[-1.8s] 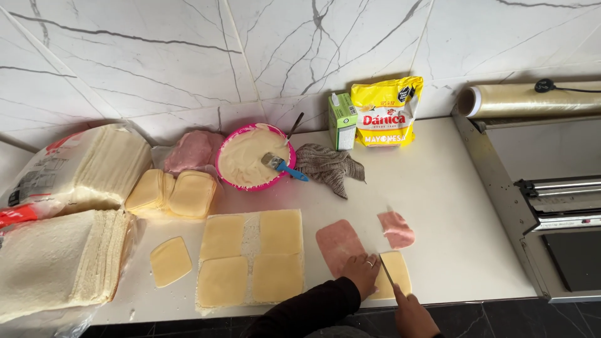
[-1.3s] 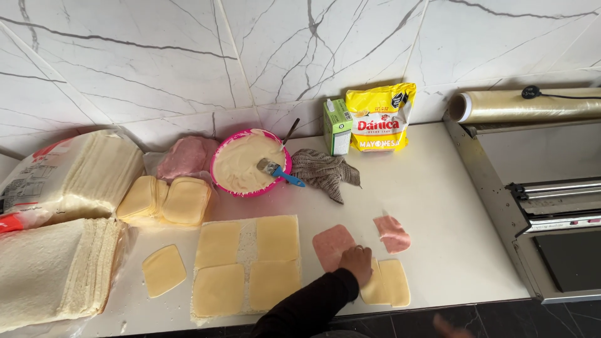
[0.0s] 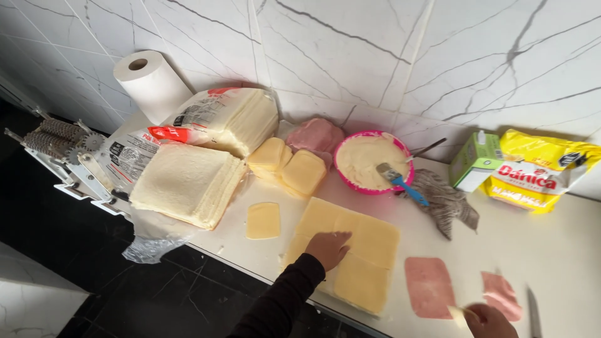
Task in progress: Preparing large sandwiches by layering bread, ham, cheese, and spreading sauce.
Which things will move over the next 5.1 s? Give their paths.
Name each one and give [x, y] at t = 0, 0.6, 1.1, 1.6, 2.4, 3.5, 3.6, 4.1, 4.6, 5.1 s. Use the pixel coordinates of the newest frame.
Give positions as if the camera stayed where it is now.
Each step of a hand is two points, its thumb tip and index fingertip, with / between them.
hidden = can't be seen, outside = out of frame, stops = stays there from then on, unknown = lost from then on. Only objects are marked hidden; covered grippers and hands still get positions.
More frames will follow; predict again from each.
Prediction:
blue-handled pastry brush: [402, 184] [402, 184] [393, 173] [335, 231] [310, 220] [337, 231] [327, 239] [314, 271] [362, 275] [380, 176]
cut cheese slice: [460, 317] [331, 264] [319, 256] stops
half slice of cheese: [345, 228] [335, 221] stops
left hand: [342, 247]/[347, 236] [220, 243]/[224, 236] [227, 248]/[225, 245] [234, 245]/[229, 240] [229, 246]/[227, 241] [232, 248]/[228, 243] [231, 247]/[228, 243] [231, 246]/[227, 240] [232, 249]/[227, 244] [236, 249]/[230, 245]
right hand: [464, 312]/[466, 309] [342, 252]/[347, 252] [406, 177]/[404, 177] [338, 244]/[338, 236] [313, 220]/[313, 215] [343, 236]/[342, 233] [337, 242]/[336, 237] [329, 293]/[330, 283] [388, 270]/[387, 268] [383, 174]/[384, 172]

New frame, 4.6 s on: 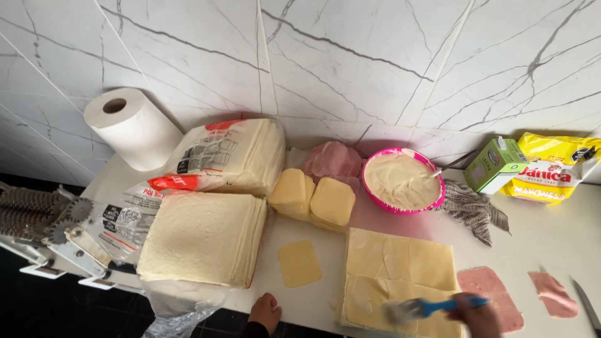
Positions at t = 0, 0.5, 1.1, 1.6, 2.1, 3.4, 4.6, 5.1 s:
blue-handled pastry brush: [428, 307] [429, 201] [442, 248] [406, 292] [447, 331] [421, 187] stops
large square bread slice: [195, 237] [195, 237] [195, 237] [195, 237] [195, 237] [217, 224] [380, 262] [397, 275]
left hand: [280, 306]/[273, 302] [283, 304]/[276, 301] [285, 305]/[276, 300] [282, 308]/[274, 302] [278, 305]/[269, 300] [177, 209]/[161, 205] [337, 241]/[345, 224] [356, 260]/[347, 240]
right hand: [462, 299]/[457, 295] [442, 200]/[440, 198] [476, 248]/[470, 247] [423, 314]/[425, 305] outside [372, 236]/[368, 228] [424, 280]/[423, 270] [442, 289]/[452, 278]

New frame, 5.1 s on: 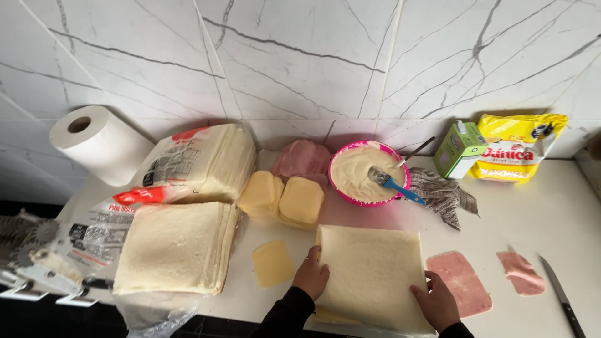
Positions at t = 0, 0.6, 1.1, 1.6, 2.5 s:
large layered sandwich stack: [368, 315] [368, 315] [368, 315] [392, 266] outside
large square bread slice: [370, 277] [374, 277] [372, 277] [372, 277] [594, 237]
left hand: [326, 266]/[317, 247] [327, 279]/[312, 257] [338, 267]/[327, 243] [325, 252]/[329, 272] [539, 209]/[529, 213]
right hand: [414, 287]/[425, 275] [391, 294]/[393, 262] [390, 290]/[393, 257] [420, 270]/[410, 279] outside

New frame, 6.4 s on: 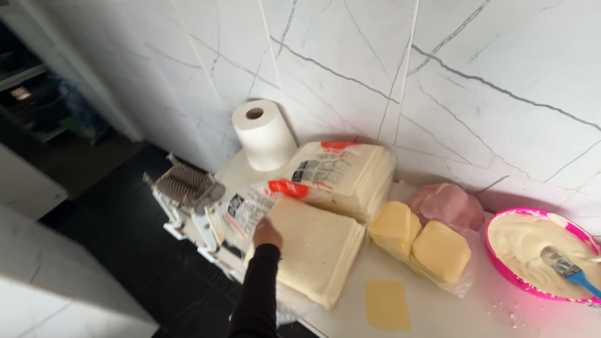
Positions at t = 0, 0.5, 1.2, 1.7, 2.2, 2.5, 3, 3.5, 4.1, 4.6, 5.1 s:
blue-handled pastry brush: [571, 271] [571, 271] [571, 271] [571, 271] [545, 256] [515, 328] [430, 332] outside [526, 274] outside outside
large square bread slice: [303, 248] [278, 233] [353, 253] outside stops
left hand: [274, 225]/[270, 219] [249, 212]/[242, 210] [365, 245]/[378, 240] [414, 325]/[412, 314] outside/[403, 325] outside outside outside outside outside outside

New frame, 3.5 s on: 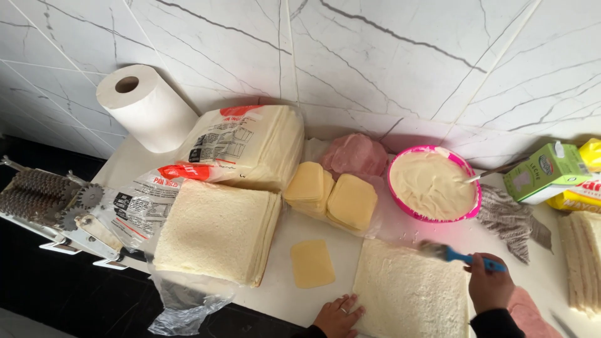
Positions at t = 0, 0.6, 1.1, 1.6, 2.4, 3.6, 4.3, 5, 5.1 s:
blue-handled pastry brush: [454, 255] [449, 202] [386, 318] [394, 312] [464, 212] [428, 274] [462, 282] [489, 307] [488, 297]
left hand: [355, 331]/[363, 306] [356, 331]/[357, 302] [351, 328]/[352, 303] [347, 329]/[343, 305] [354, 334]/[349, 303] [348, 331]/[344, 298] [353, 327]/[348, 292] [351, 333]/[349, 299] [350, 334]/[348, 300]
right hand: [468, 254]/[466, 254] [460, 208]/[462, 204] [400, 331]/[391, 322] [405, 326]/[404, 319] [476, 232]/[477, 228] [428, 300]/[425, 292] [472, 290]/[472, 284] [513, 308]/[510, 302] [501, 317]/[500, 308]

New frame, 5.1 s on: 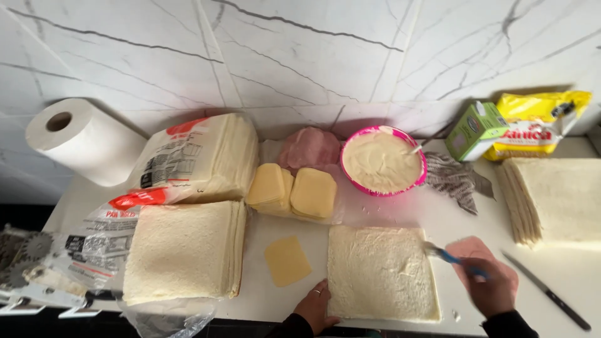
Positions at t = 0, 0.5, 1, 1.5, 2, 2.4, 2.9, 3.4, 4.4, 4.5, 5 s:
blue-handled pastry brush: [450, 258] [423, 287] [410, 319] [476, 260] [416, 182] [419, 309] [425, 321] [405, 298] [397, 276] [427, 266] [438, 287]
left hand: [336, 323]/[329, 292] [328, 320]/[328, 297] [326, 319]/[326, 297] [324, 321]/[324, 296] [330, 325]/[329, 307] [327, 318]/[327, 298] [324, 317]/[324, 297] [326, 319]/[325, 299] [327, 320]/[325, 301] [326, 321]/[324, 301] [328, 326]/[324, 304]
right hand: [463, 274]/[461, 266] [433, 308]/[431, 296] outside/[430, 336] [506, 269]/[505, 268] [434, 188]/[435, 187] [445, 307]/[444, 305] [443, 327]/[444, 325] [422, 294]/[421, 292] [423, 276]/[418, 274] [447, 266]/[444, 265] [474, 287]/[471, 286]

